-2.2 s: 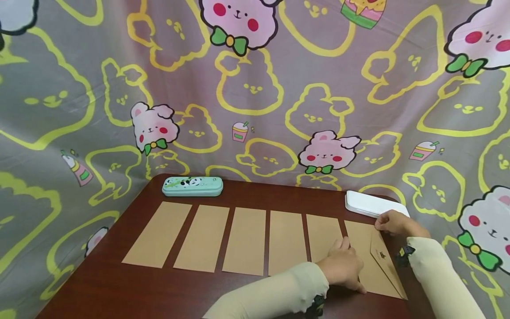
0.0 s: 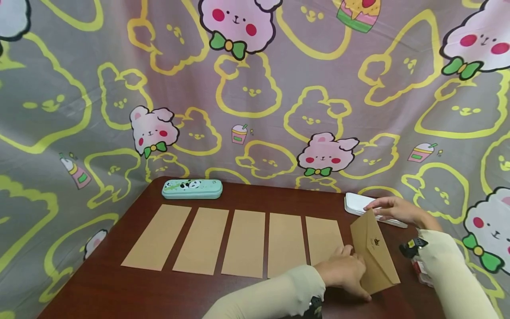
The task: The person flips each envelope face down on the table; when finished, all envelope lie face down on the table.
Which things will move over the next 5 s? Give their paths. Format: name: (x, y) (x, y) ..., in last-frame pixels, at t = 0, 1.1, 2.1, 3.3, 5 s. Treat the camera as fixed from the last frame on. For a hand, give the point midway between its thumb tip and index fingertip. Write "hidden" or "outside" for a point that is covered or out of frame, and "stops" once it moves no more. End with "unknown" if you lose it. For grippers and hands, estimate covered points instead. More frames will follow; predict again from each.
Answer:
left hand: (366, 286) (367, 259) (373, 264) (366, 261) unknown
right hand: (371, 212) (366, 210) (365, 210) (368, 225) unknown

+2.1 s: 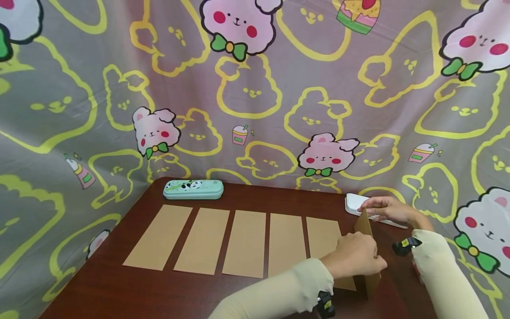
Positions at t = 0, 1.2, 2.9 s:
right hand: (365, 211) (368, 226) unknown

